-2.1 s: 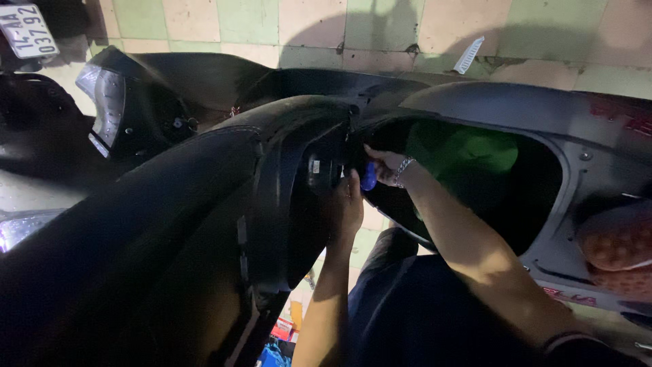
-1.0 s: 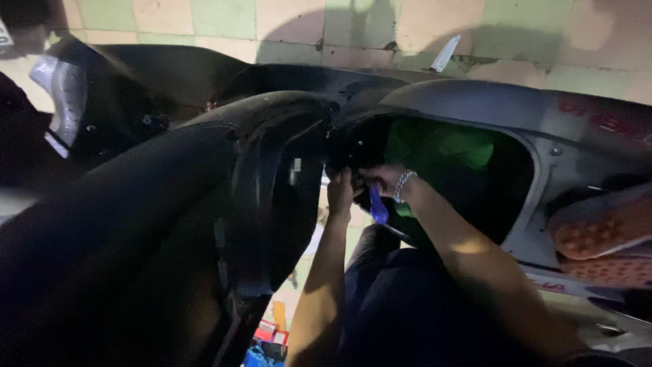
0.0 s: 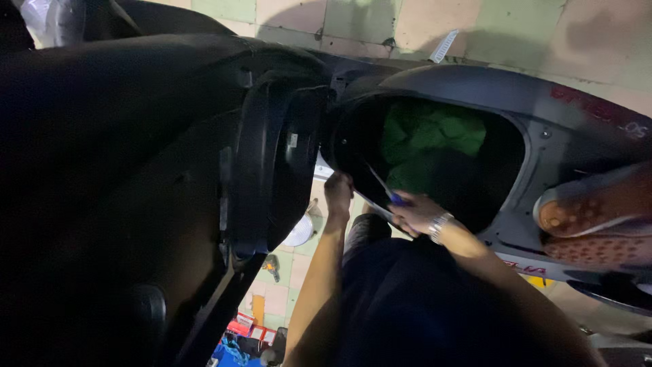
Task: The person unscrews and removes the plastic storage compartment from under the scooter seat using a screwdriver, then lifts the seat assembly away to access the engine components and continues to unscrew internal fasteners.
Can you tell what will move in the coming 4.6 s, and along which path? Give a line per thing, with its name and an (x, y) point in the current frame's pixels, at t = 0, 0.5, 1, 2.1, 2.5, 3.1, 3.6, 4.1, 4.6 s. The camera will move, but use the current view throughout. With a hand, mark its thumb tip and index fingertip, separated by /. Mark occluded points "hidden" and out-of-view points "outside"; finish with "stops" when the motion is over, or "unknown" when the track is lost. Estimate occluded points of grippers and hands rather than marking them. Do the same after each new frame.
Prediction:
blue-handled screwdriver: (392, 197) hidden hidden hidden (348, 173) (341, 175) (343, 169) (342, 177) (342, 176)
left hand: (344, 176)/(348, 182) (356, 179)/(355, 180) (358, 179)/(360, 181) (336, 184)/(330, 185) (359, 179)/(342, 165) (349, 183)/(337, 170) (358, 184)/(333, 172) (348, 173)/(332, 191) (349, 179)/(333, 194)
right hand: (393, 209)/(394, 194) (359, 181)/(362, 180) (360, 181)/(362, 180) (330, 172)/(337, 164) (342, 173)/(341, 169) (341, 160)/(341, 165) (347, 156)/(344, 159) (349, 160)/(343, 163) (347, 160)/(343, 164)

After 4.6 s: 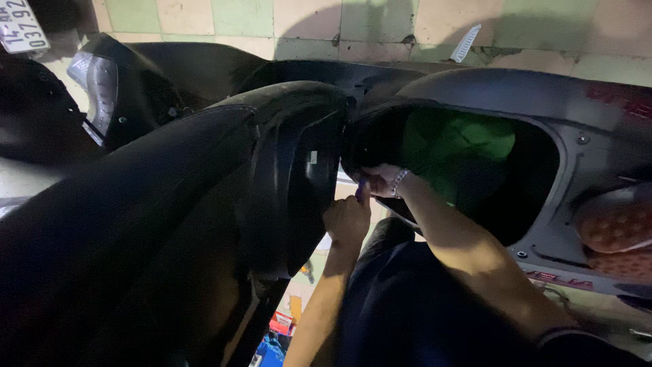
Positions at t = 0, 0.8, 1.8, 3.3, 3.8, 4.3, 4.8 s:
blue-handled screwdriver: (362, 188) (364, 189) (362, 188) (364, 196) (358, 210) (376, 210) (396, 221)
left hand: (367, 193)/(353, 208) (374, 193)/(355, 209) (372, 188)/(352, 210) (374, 156)/(368, 157) (382, 132)/(376, 137) (381, 135)/(378, 135) (374, 142)/(371, 145)
right hand: (365, 168)/(362, 173) (366, 168)/(363, 171) (368, 173)/(365, 176) (364, 172)/(362, 172) (360, 184)/(358, 185) (363, 194)/(365, 197) (381, 194)/(384, 208)

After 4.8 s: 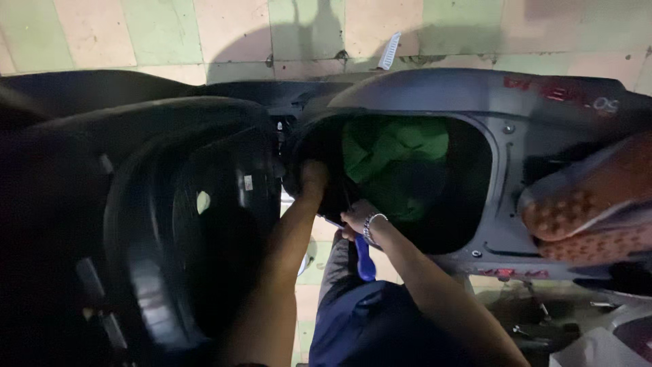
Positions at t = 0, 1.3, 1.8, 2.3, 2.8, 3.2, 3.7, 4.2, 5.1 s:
blue-handled screwdriver: (360, 239) (408, 286) (393, 270) (384, 282) (362, 286) (554, 292) outside (467, 182) (422, 126)
black scooter seat with attached storage compartment: (122, 234) (122, 234) (122, 234) (122, 234) (122, 234) (122, 234) (122, 234) (122, 234) (169, 183)
gray sneaker with orange sole: (591, 194) (591, 194) (591, 194) (591, 194) (591, 194) (591, 194) outside (386, 170) (386, 170)
gray sneaker with orange sole: (601, 243) (601, 243) (601, 243) (601, 243) (601, 243) (601, 243) outside (432, 149) (380, 142)
left hand: (327, 161)/(325, 165) (317, 209)/(319, 207) (317, 201)/(322, 199) (269, 310)/(227, 321) (257, 324)/(195, 356) (479, 308)/(471, 286) (608, 167)/(581, 111) (379, 240)/(343, 237) outside
right hand: (341, 213)/(346, 227) (407, 295)/(416, 314) (388, 277)/(394, 291) (372, 282)/(375, 297) (346, 288)/(346, 297) (576, 267)/(554, 260) outside (455, 180)/(442, 183) (417, 128)/(431, 108)

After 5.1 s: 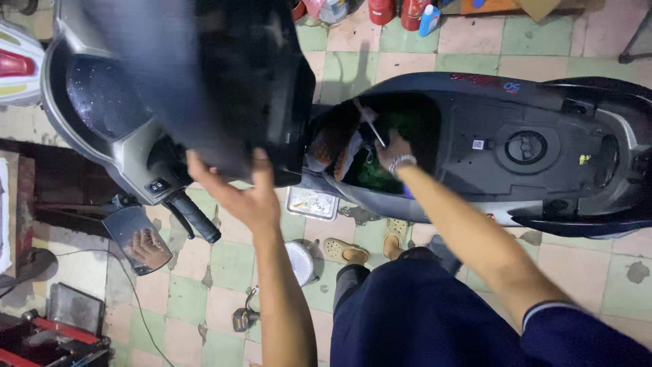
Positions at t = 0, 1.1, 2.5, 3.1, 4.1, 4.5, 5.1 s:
blue-handled screwdriver: (382, 143) (405, 259) (271, 218) (285, 225) (379, 239) (371, 234) (404, 217)
black scooter seat with attached storage compartment: (209, 82) (473, 159) (617, 171) stops
left hand: (260, 151)/(199, 146) (492, 212)/(518, 184) (279, 231)/(278, 235) (283, 234)/(286, 248) (368, 249)/(364, 237) (363, 243)/(357, 240) (399, 230)/(387, 244)
right hand: (377, 142)/(390, 132) (422, 233)/(408, 226) (245, 129)/(243, 113) (275, 145)/(274, 153) (316, 209)/(306, 199) (311, 201)/(302, 194) (531, 200)/(546, 203)

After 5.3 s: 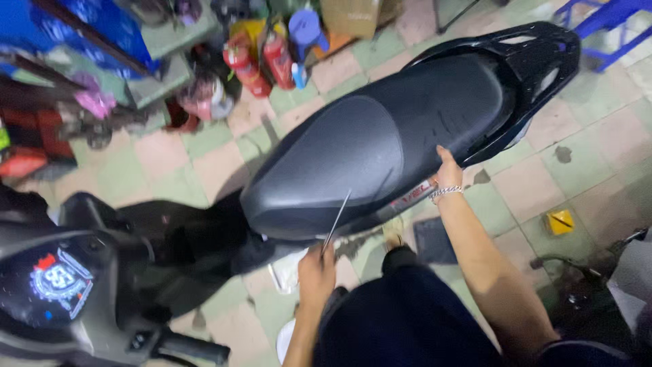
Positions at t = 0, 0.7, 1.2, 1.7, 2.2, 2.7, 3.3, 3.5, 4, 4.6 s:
blue-handled screwdriver: (328, 240) (323, 170) (338, 167) (331, 184) (388, 185) (351, 265) (349, 286) (370, 326) outside outside
black scooter seat with attached storage compartment: (377, 143) (313, 49) (312, 61) (288, 82) (408, 80) (376, 143) (357, 182) (347, 222) (353, 305) outside
left hand: (332, 236)/(332, 247) (325, 158)/(276, 152) (323, 154)/(281, 149) (313, 179)/(284, 172) (393, 168)/(375, 122) (317, 238)/(311, 255) (313, 289)/(324, 281) (346, 331)/(350, 313) outside outside
right hand: (439, 148)/(434, 153) (416, 127)/(423, 104) (445, 103)/(460, 91) (447, 95)/(448, 94) (464, 31)/(437, 61) (461, 91)/(436, 92) (440, 128)/(413, 102) (429, 146)/(403, 120) (412, 208)/(389, 187) (406, 344)/(390, 340)

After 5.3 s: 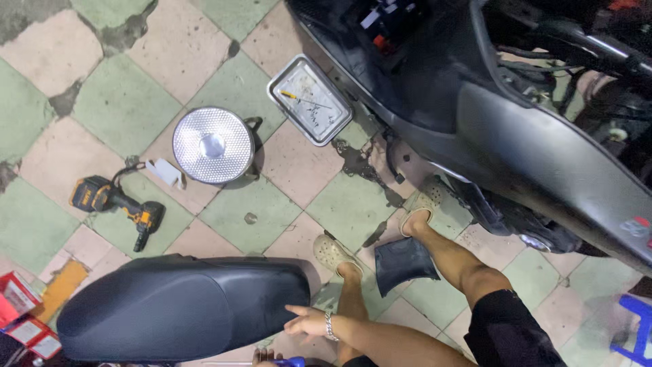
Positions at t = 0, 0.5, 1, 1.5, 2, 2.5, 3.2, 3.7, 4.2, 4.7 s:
blue-handled screwdriver: (267, 363) (305, 294) (533, 213) (617, 106) (510, 80) (501, 85) (463, 97) (475, 92) (493, 85) (495, 87)
left hand: (251, 324)/(263, 316) (300, 289)/(308, 285) (388, 194)/(388, 193) (430, 158)/(434, 150) (397, 142)/(391, 141) (391, 142)/(386, 143) (386, 146)/(385, 147) (536, 64)/(543, 56) (541, 74)/(538, 61) (550, 85)/(558, 43)
right hand: (290, 334)/(291, 307) (327, 319)/(322, 300) (575, 218)/(568, 212) (643, 96)/(637, 84) (522, 63)/(516, 70) (511, 68)/(510, 78) (467, 82)/(459, 98) (454, 91)/(445, 93) (469, 97)/(468, 98) (463, 110)/(458, 102)

